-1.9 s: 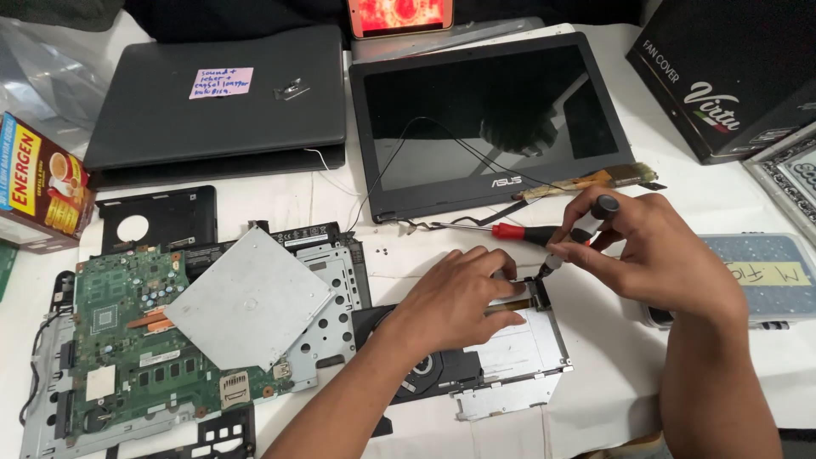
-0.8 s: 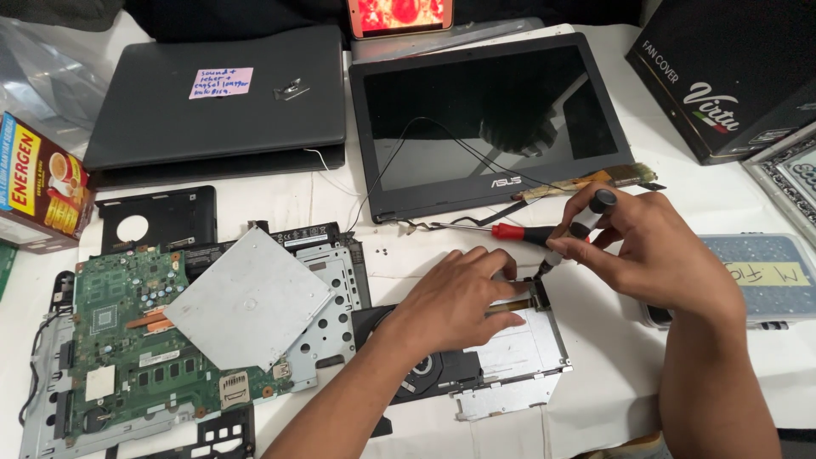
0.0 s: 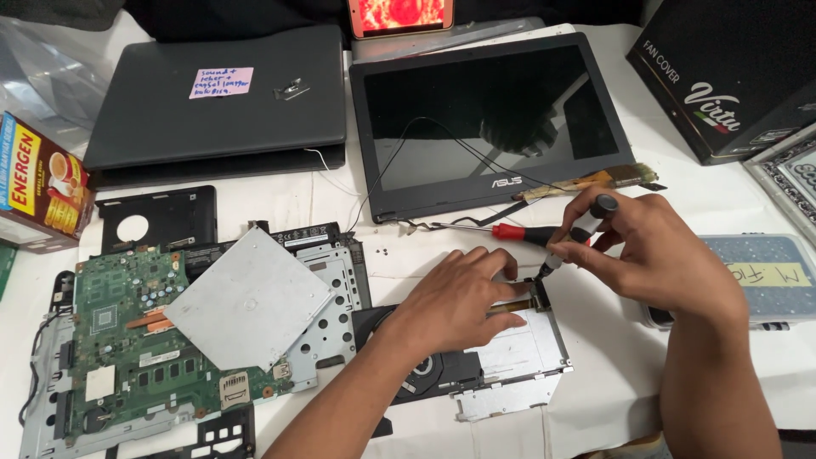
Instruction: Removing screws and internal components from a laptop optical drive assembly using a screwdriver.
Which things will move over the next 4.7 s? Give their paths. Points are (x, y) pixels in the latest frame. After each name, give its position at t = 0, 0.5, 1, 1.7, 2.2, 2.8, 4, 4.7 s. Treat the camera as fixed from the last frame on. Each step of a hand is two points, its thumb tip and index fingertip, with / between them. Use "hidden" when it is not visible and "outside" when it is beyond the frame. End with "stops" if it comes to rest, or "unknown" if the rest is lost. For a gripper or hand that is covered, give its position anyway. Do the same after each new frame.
precision screwdriver with black, white and yellowish handle: (578, 235) (575, 242) (579, 255) stops
right hand: (555, 252)/(563, 235) (567, 258)/(564, 226) (580, 269)/(578, 219) (560, 261)/(587, 235) (572, 290)/(560, 215) (558, 282)/(568, 219) (588, 272)/(575, 239) (587, 269)/(578, 234)

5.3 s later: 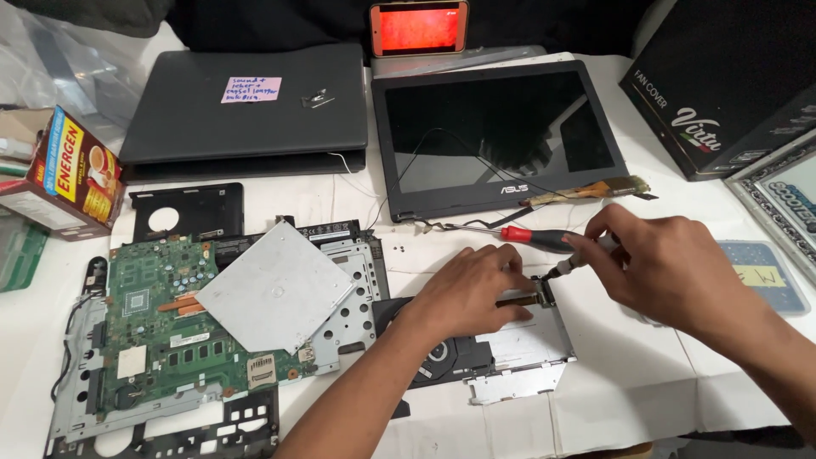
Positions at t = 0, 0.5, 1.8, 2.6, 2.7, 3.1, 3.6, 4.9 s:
precision screwdriver with black, white and yellowish handle: (585, 254) (585, 252) (591, 256) (598, 249) (601, 257) (610, 268) (610, 272) (604, 283)
left hand: (529, 318)/(532, 294) (530, 317)/(534, 300) (529, 318)/(533, 299) (529, 318)/(535, 299) (529, 317)/(535, 298) (529, 316)/(541, 299) (526, 314)/(541, 313) (530, 318)/(539, 307)
right hand: (577, 245)/(599, 240) (572, 249)/(593, 243) (585, 266)/(589, 243) (591, 257)/(606, 236) (599, 265)/(605, 242) (607, 279)/(613, 258) (604, 282)/(611, 262) (593, 271)/(621, 280)

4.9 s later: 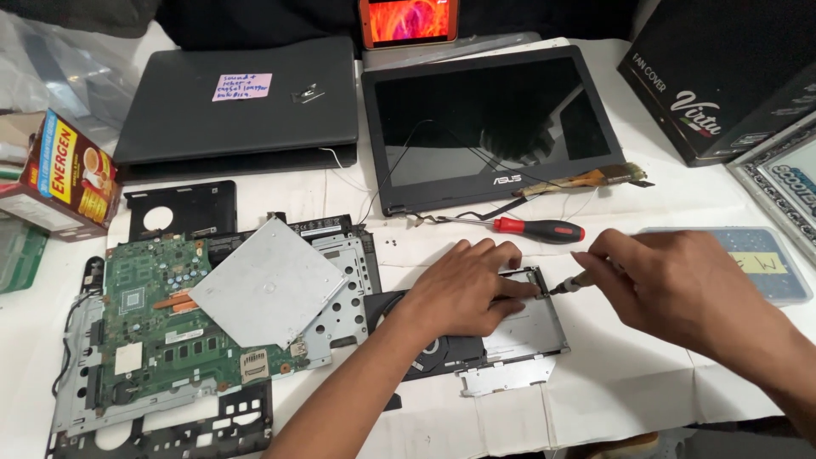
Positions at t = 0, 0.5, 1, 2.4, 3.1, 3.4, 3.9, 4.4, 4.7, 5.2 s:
precision screwdriver with black, white and yellowish handle: (595, 274) (589, 262) (592, 258) (594, 268) (591, 267) (589, 267) (595, 270) stops
right hand: (584, 262)/(613, 271) (583, 259)/(588, 245) (602, 274)/(599, 239) (576, 289)/(588, 245) (566, 283)/(592, 255) (584, 283)/(580, 266) (579, 278)/(609, 246) (599, 285)/(582, 242) (597, 283)/(569, 237) (583, 270)/(596, 247)

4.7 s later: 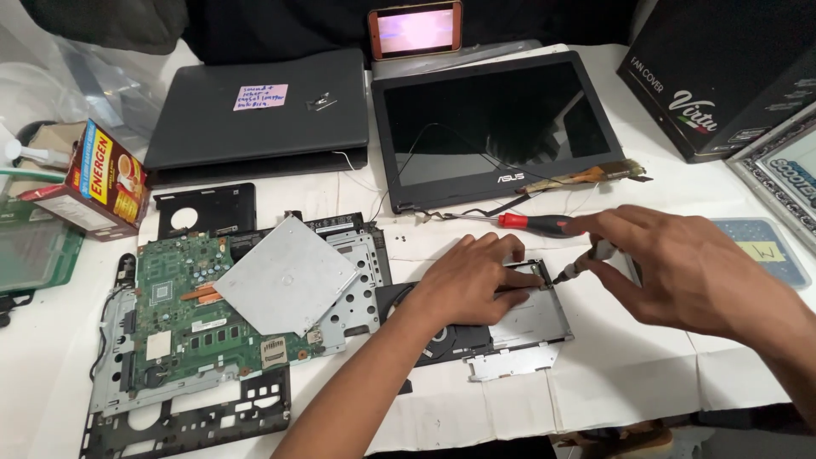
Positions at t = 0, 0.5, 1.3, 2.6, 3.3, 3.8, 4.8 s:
precision screwdriver with black, white and yellowish handle: (592, 256) (593, 260) (587, 253) (581, 212) (625, 171) (764, 158) (743, 159)
left hand: (528, 299)/(538, 286) (527, 298)/(537, 285) (526, 298)/(538, 286) (521, 255)/(503, 264) (513, 254)/(476, 257) (599, 231)/(583, 231) (584, 209)/(600, 220)
right hand: (596, 270)/(568, 228) (582, 258)/(595, 237) (589, 260)/(584, 231) (597, 185)/(599, 188) (651, 160)/(661, 167) outside/(812, 170) (796, 155)/(793, 166)

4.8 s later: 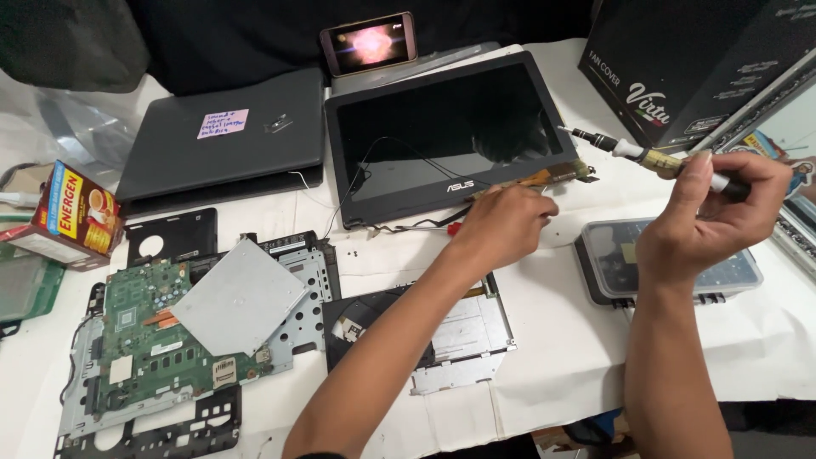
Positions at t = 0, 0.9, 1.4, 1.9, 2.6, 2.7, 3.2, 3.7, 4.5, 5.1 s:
precision screwdriver with black, white and yellowish handle: (660, 162) (531, 247) (524, 250) (514, 248) (514, 250) (515, 253) (505, 258) (509, 257) (497, 246) (505, 244)
left hand: (531, 216)/(549, 226) (473, 295)/(474, 288) (474, 295)/(476, 290) (469, 295)/(472, 291) (470, 298)/(479, 291) (472, 302)/(477, 291) (474, 313)/(474, 296) (473, 311)/(474, 294) (473, 310)/(472, 295) (471, 304)/(486, 293)
right hand: (708, 156)/(710, 166) (543, 231)/(542, 227) (533, 232)/(531, 231) (511, 236)/(512, 224) (520, 257)/(517, 243) (523, 264)/(519, 246) (512, 269)/(498, 254) (503, 257)/(508, 242) (499, 256)/(488, 225) (496, 236)/(513, 222)

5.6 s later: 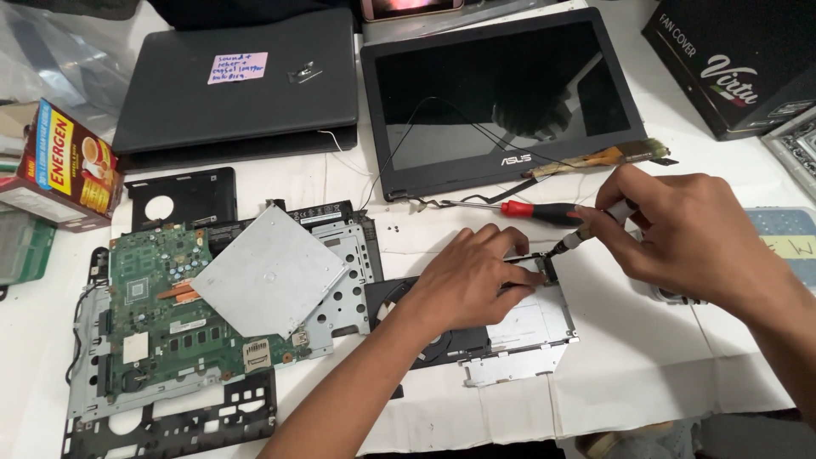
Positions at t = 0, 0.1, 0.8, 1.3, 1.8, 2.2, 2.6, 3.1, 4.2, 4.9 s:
precision screwdriver with black, white and yellowish handle: (594, 224) (594, 225) (585, 231) (578, 228) stops
right hand: (584, 219)/(612, 214) (580, 218)/(607, 213) (568, 235)/(589, 215) (570, 226)/(583, 204) (569, 229)/(580, 205) (569, 222)/(588, 198) (571, 221)/(591, 200) (572, 222)/(593, 200) (571, 231)/(582, 207) (579, 237)/(581, 214)

